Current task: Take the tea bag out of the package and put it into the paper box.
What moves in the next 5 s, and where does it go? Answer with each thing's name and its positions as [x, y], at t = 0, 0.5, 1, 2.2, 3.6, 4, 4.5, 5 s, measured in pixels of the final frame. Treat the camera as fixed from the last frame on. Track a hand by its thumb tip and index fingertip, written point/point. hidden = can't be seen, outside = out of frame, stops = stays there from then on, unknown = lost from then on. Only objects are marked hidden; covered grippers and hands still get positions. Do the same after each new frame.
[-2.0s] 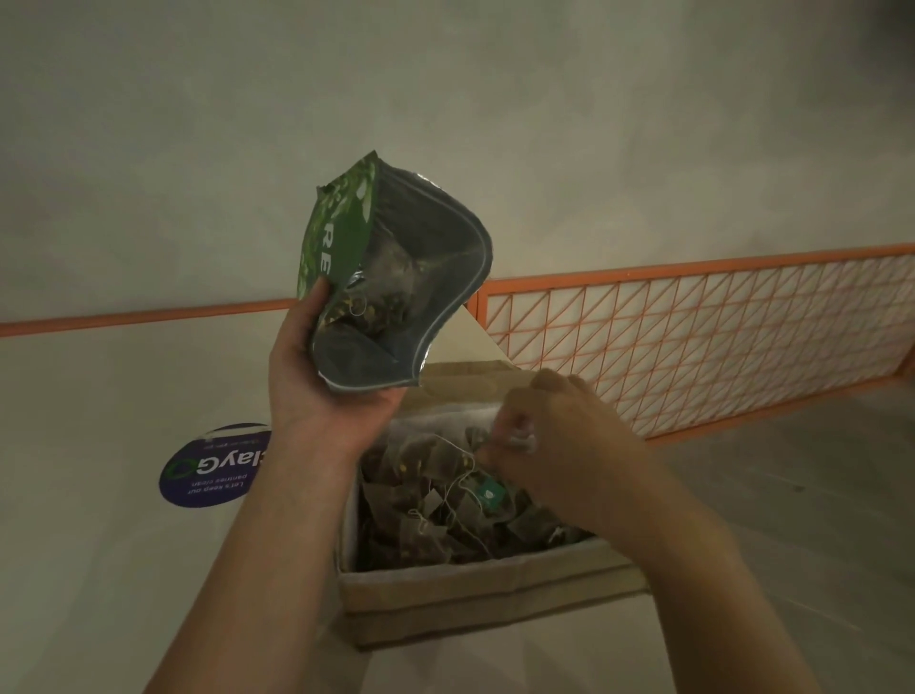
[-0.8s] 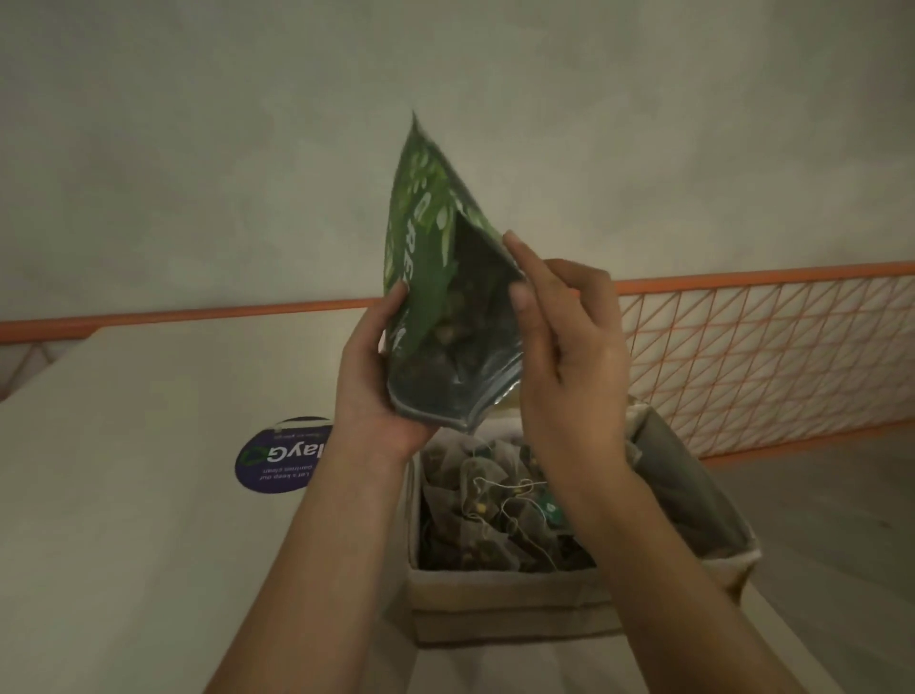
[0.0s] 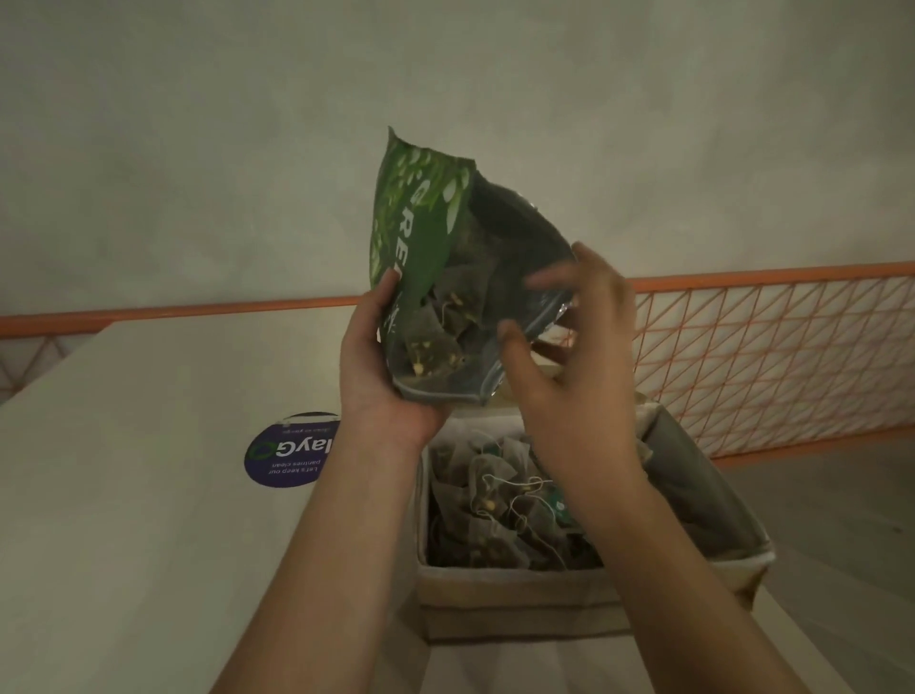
green tea pouch: [460, 272] [458, 270] [461, 278] [474, 286] [469, 283] stops
pyramid tea bag: [429, 348] [440, 350] [648, 377] hidden hidden hidden hidden hidden
pyramid tea bag: hidden hidden [446, 327] [468, 336] [586, 405] [597, 436] [592, 468] hidden
left hand: [404, 272]/[453, 262] [402, 280]/[453, 269] [413, 287]/[454, 268] [426, 286]/[458, 271] [422, 286]/[460, 269] [418, 288]/[457, 270] [425, 285]/[463, 267] [417, 288]/[466, 270]
right hand: [496, 327]/[522, 283] [459, 359]/[462, 354] [659, 381]/[663, 389] [547, 372]/[538, 377] [602, 305]/[624, 297] [620, 339]/[637, 346] [585, 476]/[575, 471] [510, 304]/[502, 271]

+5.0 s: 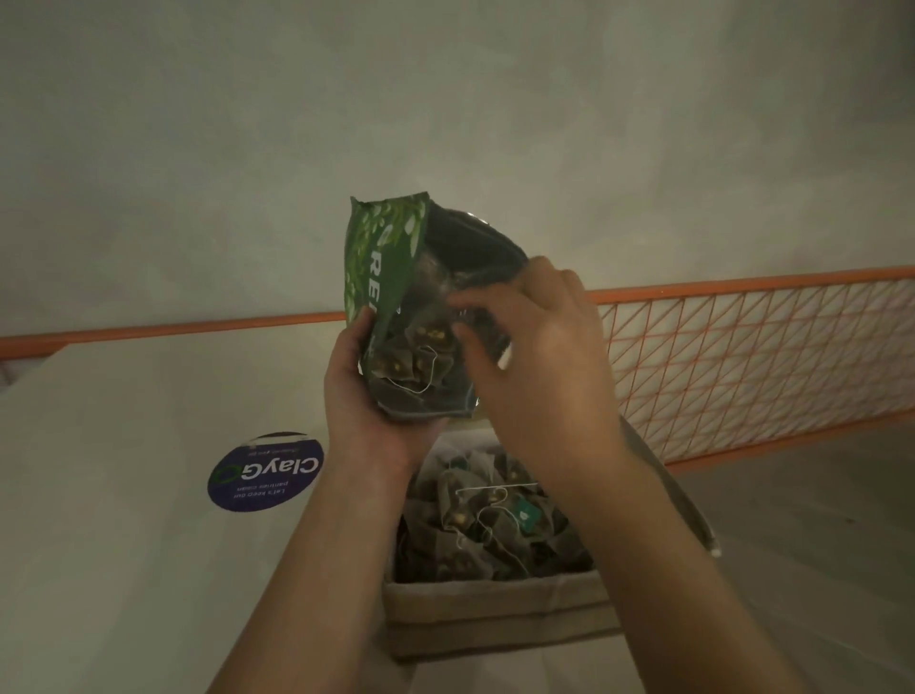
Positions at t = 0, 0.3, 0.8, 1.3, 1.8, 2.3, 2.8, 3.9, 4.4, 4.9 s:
green tea pouch: [426, 298] [425, 293] [413, 294] [412, 296] [412, 296] stops
pyramid tea bag: [430, 329] [426, 336] [555, 343] [512, 520] [512, 520] [512, 520] [512, 520] hidden hidden hidden
pyramid tea bag: hidden hidden [414, 371] [418, 374] [420, 382] [431, 386] [432, 388] [500, 547] [488, 522] [498, 521]
left hand: [380, 308]/[428, 289] [380, 311]/[425, 294] [364, 304]/[407, 287] [363, 305]/[402, 291] [364, 310]/[402, 295] [354, 312]/[392, 297] [359, 310]/[398, 295] [362, 308]/[404, 293] stops
right hand: [467, 322]/[459, 292] [446, 327]/[447, 318] [565, 311]/[571, 318] [470, 386]/[480, 414] [459, 418]/[481, 391] [504, 403]/[504, 389] [485, 421]/[486, 398] [463, 496]/[459, 487] [472, 455]/[463, 457] [467, 467]/[500, 455]

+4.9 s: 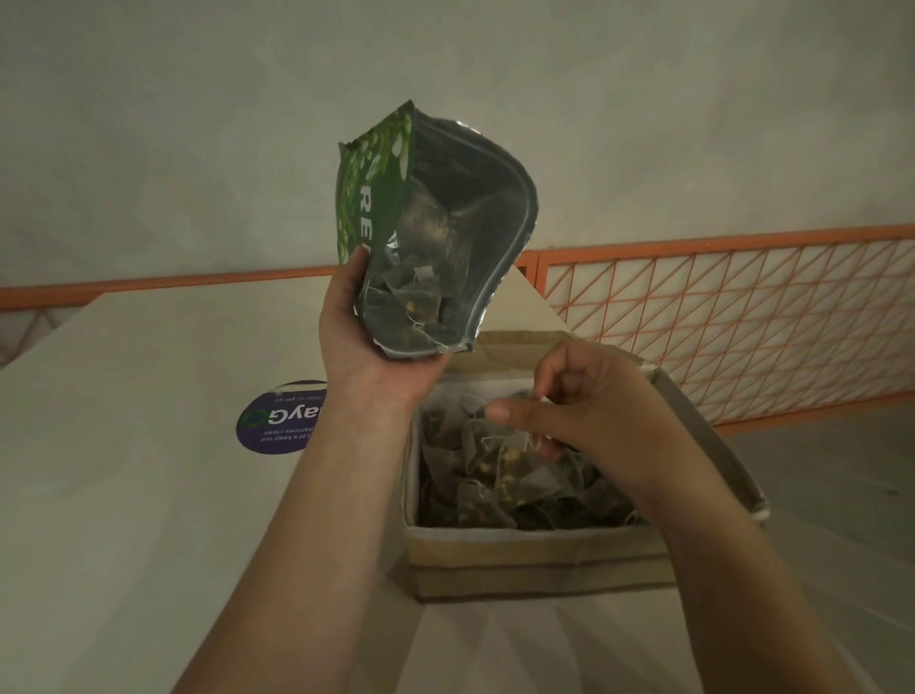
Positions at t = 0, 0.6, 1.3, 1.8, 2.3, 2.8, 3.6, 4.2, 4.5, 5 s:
pyramid tea bag: [526, 469] [501, 480] [492, 479] [497, 478] [498, 475] [505, 482] [499, 488] [482, 489] [482, 489] hidden
right hand: [494, 413]/[530, 402] [517, 403]/[480, 391] [508, 429]/[475, 379] [514, 423]/[481, 378] [509, 389]/[480, 372] [516, 381]/[488, 381] [481, 419]/[471, 355] [543, 357]/[543, 281] [464, 466]/[469, 445] [462, 327]/[477, 312]

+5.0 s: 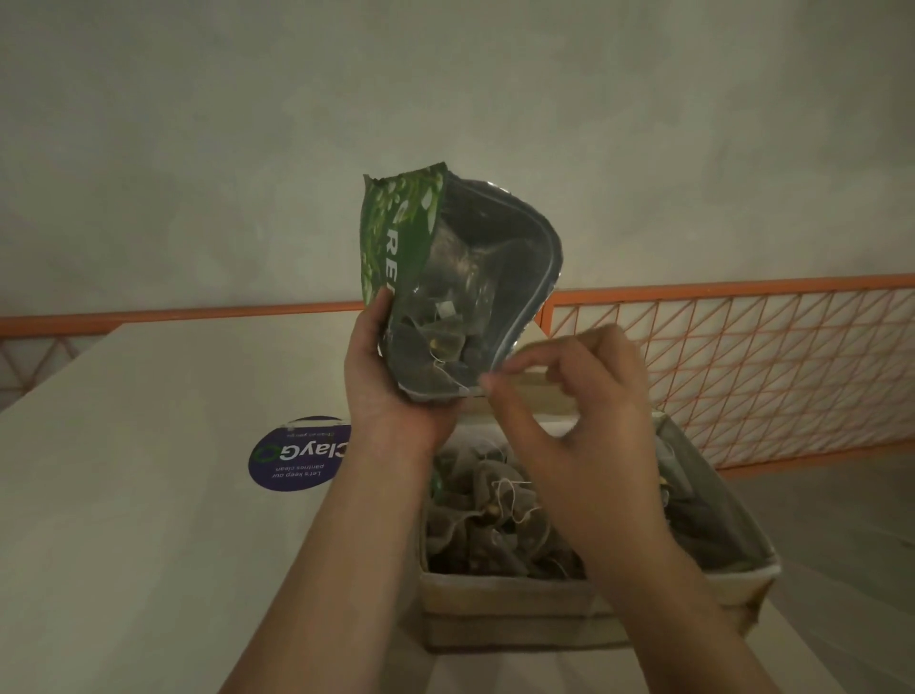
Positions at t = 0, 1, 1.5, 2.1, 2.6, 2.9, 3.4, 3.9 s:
green tea pouch: [455, 278] [431, 269] [431, 269] [450, 230] [450, 278] [457, 277] [457, 283] [434, 282]
pyramid tea bag: [433, 372] [502, 495] [502, 494] hidden hidden hidden hidden hidden
pyramid tea bag: hidden [421, 298] [419, 301] [454, 275] [441, 367] [454, 363] [530, 335] [480, 451]
left hand: [402, 284]/[450, 271] [382, 277]/[434, 260] [378, 276]/[431, 260] [397, 276]/[444, 268] [400, 289]/[441, 282] [406, 294]/[455, 282] [407, 295]/[455, 282] [390, 292]/[434, 273]
right hand: [482, 378]/[496, 363] [512, 444]/[516, 444] [483, 431]/[498, 431] [549, 294]/[518, 302] [520, 320]/[529, 292] [451, 368]/[478, 311] [519, 339]/[534, 339] [471, 425]/[484, 435]

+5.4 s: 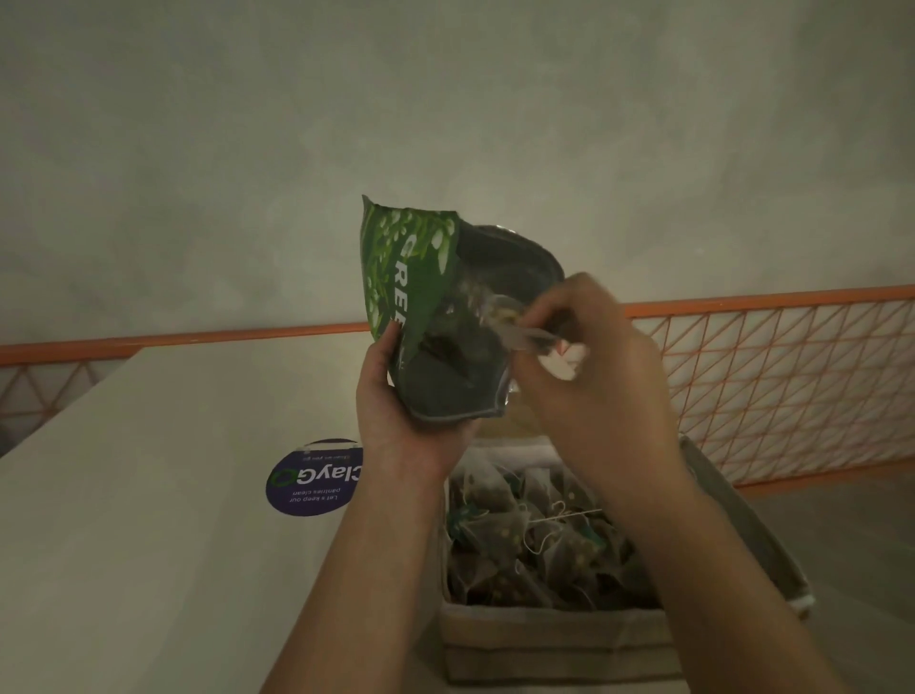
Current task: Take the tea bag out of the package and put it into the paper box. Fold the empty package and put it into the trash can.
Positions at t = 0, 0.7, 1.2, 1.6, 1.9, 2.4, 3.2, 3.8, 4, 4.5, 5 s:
green tea pouch: [452, 305] [463, 306] [475, 303] [461, 266] [468, 312] [477, 304] [482, 316] [451, 354] [435, 368] [356, 385] [288, 410]
pyramid tea bag: [500, 318] [593, 489] [578, 500] hidden hidden hidden hidden hidden hidden hidden hidden
pyramid tea bag: [440, 348] [449, 340] [467, 321] [458, 351] [463, 391] [474, 399] [649, 508] [613, 539] hidden hidden hidden
left hand: [407, 319]/[452, 301] [419, 315]/[462, 299] [427, 311]/[479, 296] [415, 308]/[466, 293] [420, 318]/[469, 311] [432, 318]/[477, 305] [433, 329]/[482, 306] [390, 374]/[446, 344] [377, 385]/[440, 362] [340, 415]/[401, 412] [122, 412]/[73, 364]
right hand: [504, 342]/[522, 327] [562, 470]/[558, 448] [562, 317]/[578, 259] [563, 330]/[577, 266] [518, 359]/[574, 289] [481, 411]/[475, 398] [628, 471]/[621, 494] [592, 500]/[575, 500] [548, 518]/[566, 546] [335, 463]/[476, 301] [407, 278]/[392, 289]

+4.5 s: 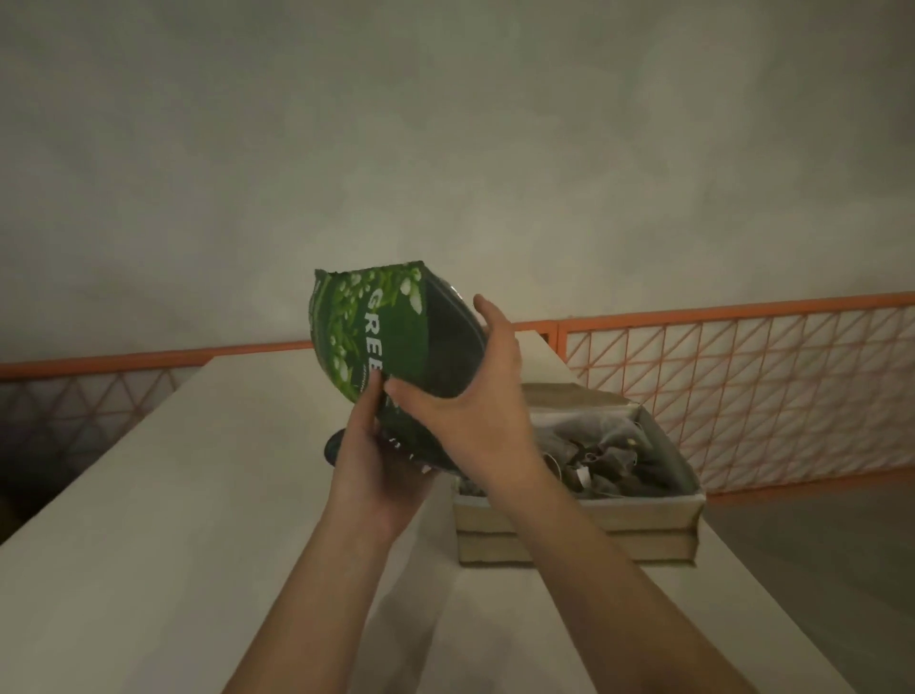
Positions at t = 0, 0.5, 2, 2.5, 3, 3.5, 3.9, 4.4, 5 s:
green tea pouch: [397, 351] [361, 361] [271, 348] [252, 377] [261, 450] [288, 361] [294, 338] [255, 346] [218, 323]
left hand: [387, 372]/[424, 377] [273, 361]/[241, 338] [139, 444]/[181, 472] [152, 409]/[169, 403] [152, 455]/[172, 443] [202, 365]/[217, 359] [173, 302]/[211, 318] [145, 349]/[154, 337] [188, 277]/[209, 298]
right hand: [390, 383]/[468, 298] [428, 285]/[419, 291] [368, 402]/[368, 407] [394, 407]/[373, 457] [341, 392]/[354, 415] [363, 318]/[349, 326] [372, 292]/[360, 292] [372, 357]/[379, 301] [228, 340]/[261, 311]

